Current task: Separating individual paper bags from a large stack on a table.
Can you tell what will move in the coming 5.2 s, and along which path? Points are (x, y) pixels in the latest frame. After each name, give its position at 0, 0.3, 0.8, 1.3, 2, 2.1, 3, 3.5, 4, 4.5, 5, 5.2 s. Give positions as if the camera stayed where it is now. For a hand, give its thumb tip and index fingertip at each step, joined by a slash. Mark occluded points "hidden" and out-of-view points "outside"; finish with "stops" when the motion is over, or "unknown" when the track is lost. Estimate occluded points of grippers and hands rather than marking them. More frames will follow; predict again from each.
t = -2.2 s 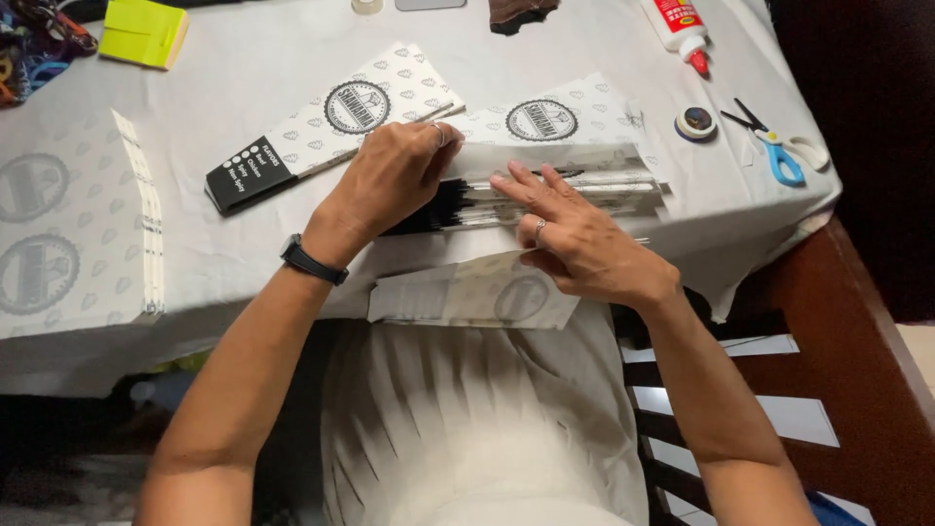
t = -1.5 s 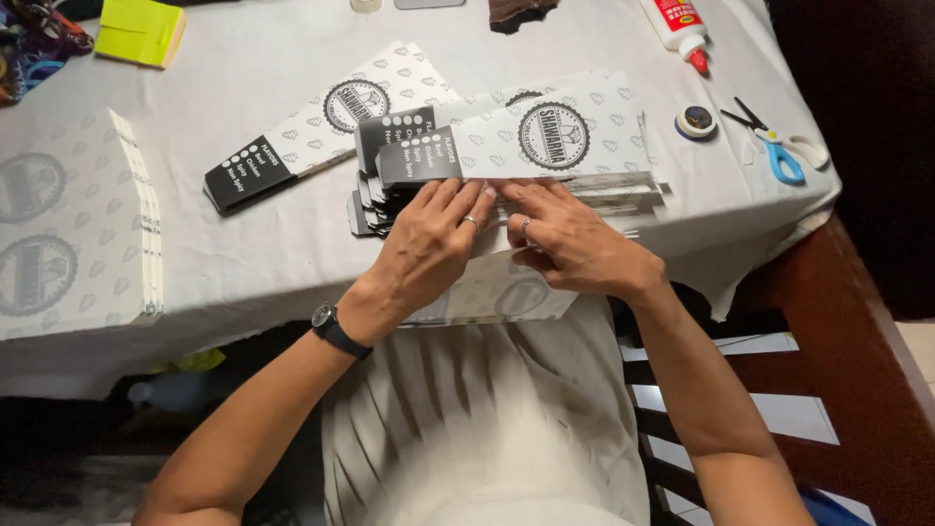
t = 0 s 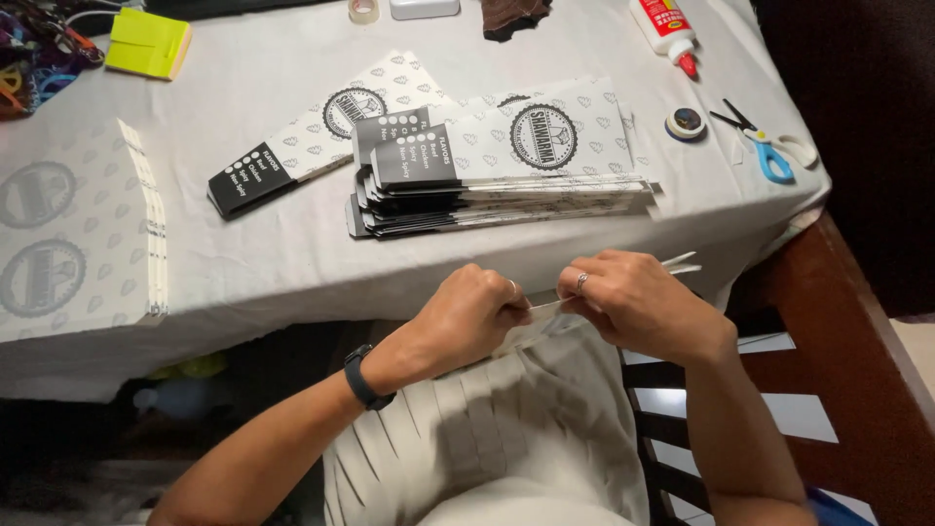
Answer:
first bundle of printed paper bags: (538, 314) (527, 322) (528, 337) (544, 390) (545, 319) (544, 326) (528, 336) (531, 334) (530, 438) (535, 357) (546, 334) (533, 346)
shawarma paper bag: hidden hidden (521, 315) (507, 95) (496, 132) (496, 132) (496, 132) (496, 132) hidden hidden hidden hidden
shawarma paper bag: hidden hidden hidden hidden hidden hidden hidden (538, 287) (506, 89) (494, 128) stops
left hand: (526, 312)/(522, 316) (520, 311)/(516, 305) (528, 328)/(513, 315) (487, 48)/(487, 42) (544, 332)/(518, 316) (531, 315)/(513, 321) (531, 314)/(523, 306) (530, 301)/(524, 291) (482, 42)/(477, 50) (536, 273)/(527, 262) (529, 328)/(516, 336) (533, 324)/(526, 320)
right hand: (558, 303)/(574, 301) (560, 305)/(547, 287) (543, 324)/(573, 312) (599, 404)/(607, 428) (573, 310)/(563, 311) (567, 305)/(559, 311) (550, 306)/(551, 289) (550, 332)/(575, 341) (581, 397)/(603, 415) (572, 335)/(562, 332) (568, 312)/(563, 314) (560, 315)/(553, 299)

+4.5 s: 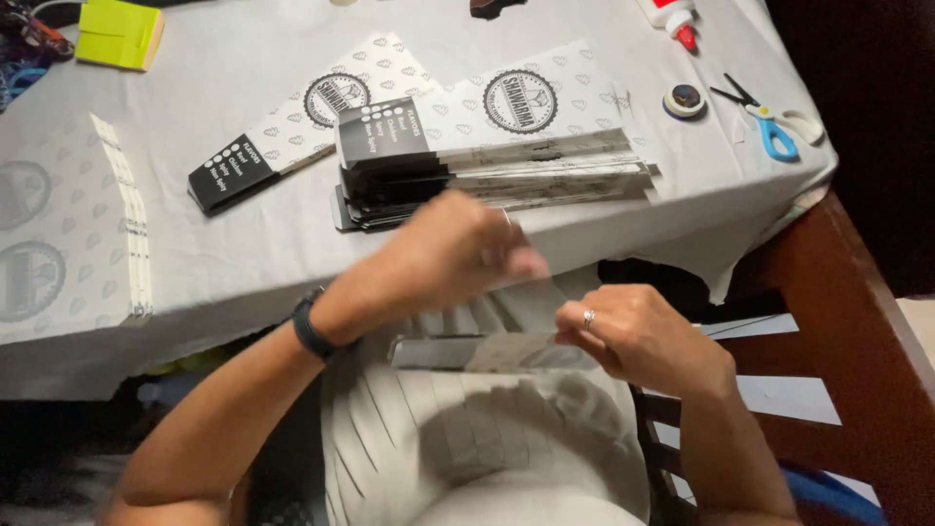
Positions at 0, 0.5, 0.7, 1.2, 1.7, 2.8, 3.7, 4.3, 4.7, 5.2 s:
first bundle of printed paper bags: (526, 351) (538, 326) (525, 339) (523, 346) (542, 399) (531, 317) (530, 360) (528, 321) stops
shawarma paper bag: hidden hidden hidden (522, 316) hidden (472, 112) hidden hidden hidden hidden
left hand: (524, 265)/(515, 254) (521, 320)/(508, 328) (525, 315)/(518, 312) (535, 303)/(519, 298) unknown
right hand: (563, 327)/(554, 324) (560, 304)/(554, 306) (551, 308)/(543, 291) (551, 315)/(567, 309) (601, 373)/(593, 387) (553, 300)/(553, 295) (589, 375)/(585, 394) (554, 316)/(566, 320) (548, 305)/(541, 292) (545, 316)/(545, 293)

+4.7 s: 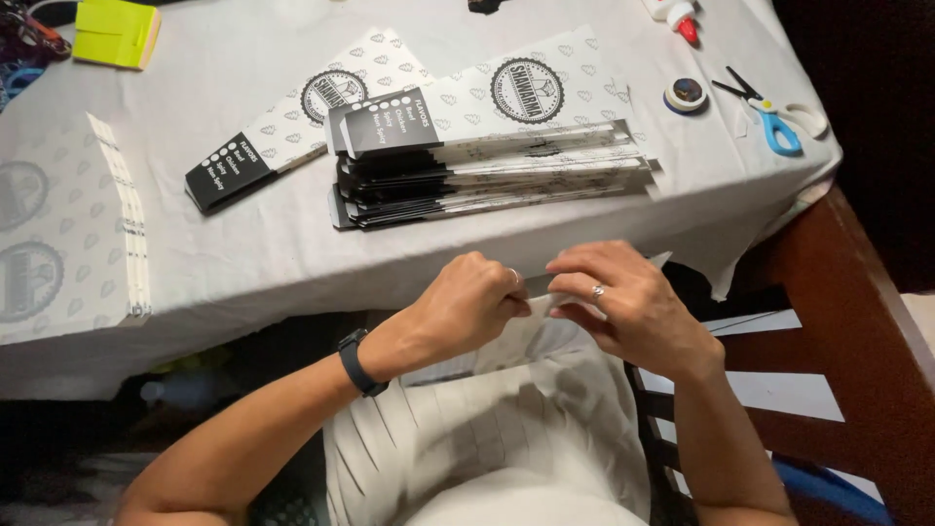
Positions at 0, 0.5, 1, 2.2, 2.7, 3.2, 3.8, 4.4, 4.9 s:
first bundle of printed paper bags: (533, 324) (532, 320) (535, 332) (527, 402) (539, 404) (551, 339) (542, 332) (544, 329) (541, 381)
shawarma paper bag: hidden hidden hidden (520, 285) (489, 84) (471, 103) (471, 103) (471, 103) hidden
shawarma paper bag: hidden hidden hidden hidden hidden hidden hidden (551, 290) (494, 67)
left hand: (524, 305)/(514, 308) (528, 309)/(521, 298) (533, 300)/(512, 298) (507, 248)/(526, 266) (450, 17)/(484, 27) (559, 334)/(534, 306) (528, 327)/(520, 317) (529, 276)/(521, 278) (448, 9)/(449, 37)
right hand: (550, 301)/(542, 288) (546, 312)/(546, 289) (571, 353)/(588, 350) (585, 422)/(601, 438) (598, 389)/(585, 412) (575, 335)/(561, 329) (563, 323)/(554, 300) (577, 324)/(603, 335) (611, 355)/(599, 371)

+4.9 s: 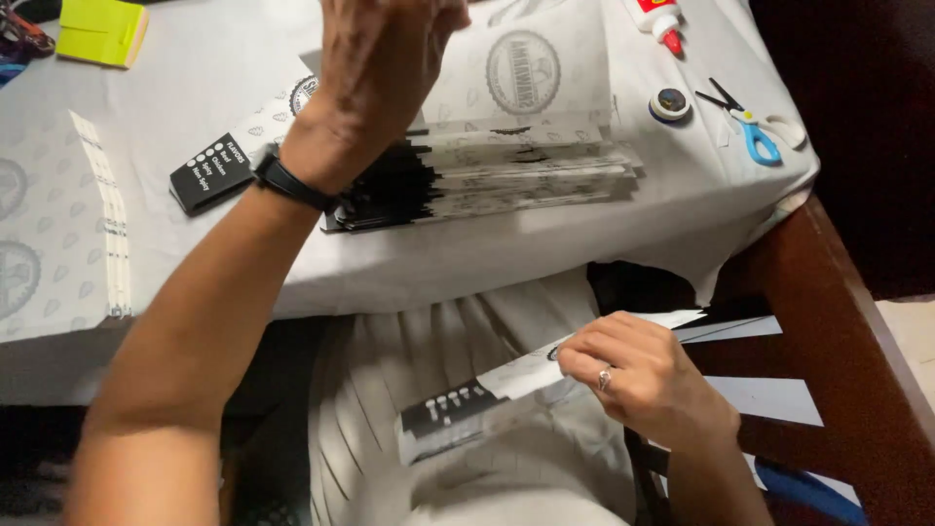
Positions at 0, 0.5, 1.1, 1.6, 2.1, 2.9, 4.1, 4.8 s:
first bundle of printed paper bags: (526, 383) (519, 313) (537, 314) (496, 326) (477, 340) (487, 121) (488, 148) (475, 156)
shawarma paper bag: (482, 73) (471, 105) (471, 105) (471, 105) hidden hidden hidden hidden
shawarma paper bag: hidden hidden hidden (528, 265) (488, 103) hidden hidden hidden
left hand: (437, 16)/(438, 43) (532, 265)/(511, 259) (537, 325)/(519, 325) (476, 318)/(463, 321) (456, 310)/(439, 317) (424, 98)/(452, 97) (436, 225)/(439, 102) (475, 158)/(458, 103)
right hand: (595, 358)/(583, 373) (561, 303)/(558, 314) (571, 293)/(557, 310) (626, 208)/(601, 207) (502, 105)/(497, 94) (646, 57)/(576, 49) (544, 208)/(482, 89) (471, 159)/(455, 90)

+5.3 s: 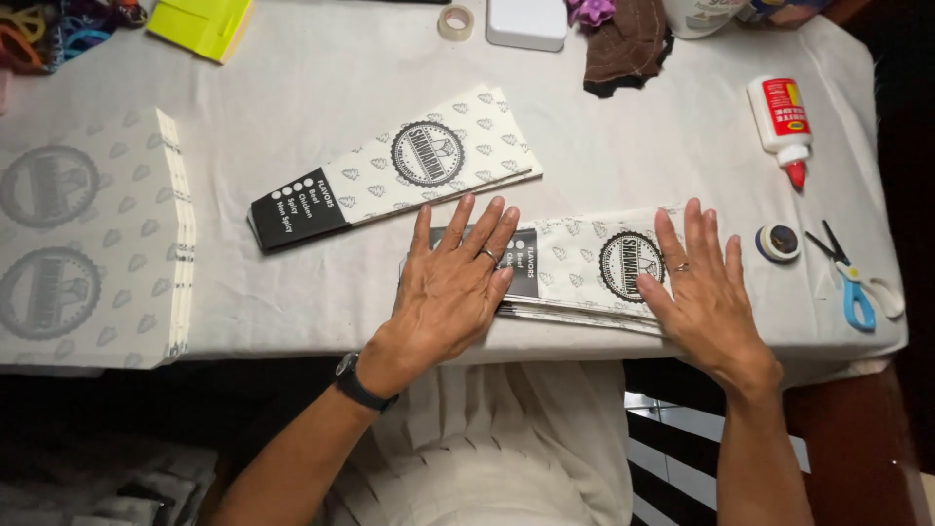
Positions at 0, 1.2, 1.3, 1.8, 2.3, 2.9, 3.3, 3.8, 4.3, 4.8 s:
second bundle of printed paper bags: (389, 171) (554, 138) (633, 188) (640, 335) outside (613, 396) (617, 386) (639, 459) (606, 484) (609, 377)
shawarma paper bag: hidden hidden hidden (669, 281) (600, 231) (597, 260) (597, 260) hidden hidden hidden
shawarma paper bag: hidden hidden hidden hidden hidden hidden hidden (616, 320) (610, 228) (590, 237)
left hand: (509, 269)/(514, 213) (525, 118)/(511, 108) (587, 175)/(563, 163) (639, 264)/(615, 253) (610, 184)/(583, 190) (591, 393)/(562, 385) (593, 384)/(586, 379) (603, 249)/(605, 269) (601, 257)/(572, 240) (578, 368)/(566, 364)
right hand: (636, 277)/(655, 211) (777, 276)/(819, 214) (775, 287)/(839, 230) (703, 336)/(719, 345) outside (658, 394)/(660, 394) (654, 379)/(670, 393) (688, 497)/(698, 477) (683, 484)/(661, 486) (641, 369)/(634, 373)

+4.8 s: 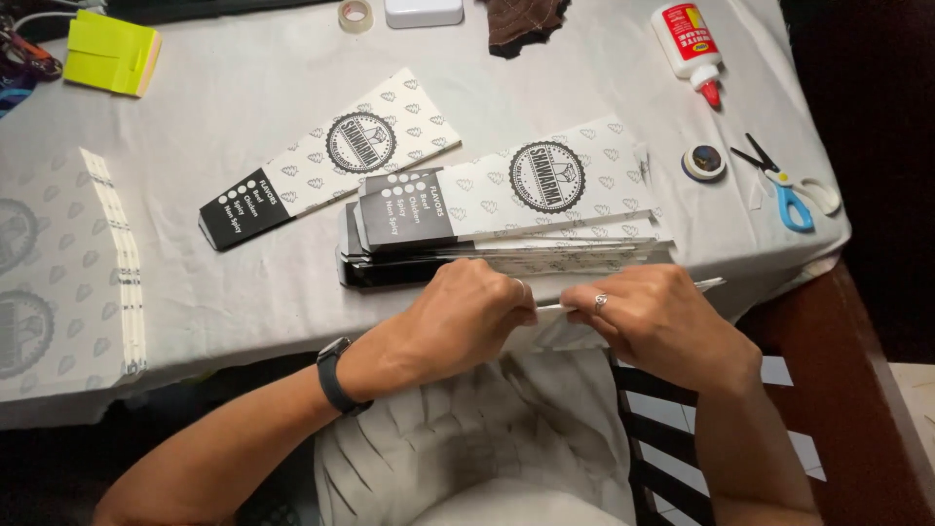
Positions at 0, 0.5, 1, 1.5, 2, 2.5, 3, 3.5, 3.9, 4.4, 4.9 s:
second bundle of printed paper bags: (552, 319) (548, 324) (552, 421) (544, 385) (552, 321) (546, 330) (533, 417) (539, 394) (551, 332) (548, 335) (521, 414)
shawarma paper bag: hidden hidden (523, 216) (515, 181) (511, 176) (511, 176) hidden hidden hidden hidden hidden
shawarma paper bag: hidden hidden hidden hidden hidden hidden hidden hidden hidden (537, 322) (532, 204)
left hand: (530, 319)/(520, 318) (539, 327)/(530, 315) (525, 137)/(508, 129) (528, 224)/(477, 216) (531, 328)/(517, 328) (543, 341)/(529, 326) (511, 101)/(502, 107) (524, 237)/(484, 217) (528, 336)/(513, 339) (538, 344)/(524, 332) (536, 127)/(516, 133)
right hand: (576, 303)/(573, 310) (567, 318)/(565, 300) (611, 463)/(617, 469) (623, 374)/(600, 390) (578, 312)/(562, 307) (571, 328)/(584, 314) (610, 469)/(610, 466) (616, 363)/(597, 380) (570, 324)/(565, 327) (565, 331)/(563, 322) (594, 483)/(597, 484)

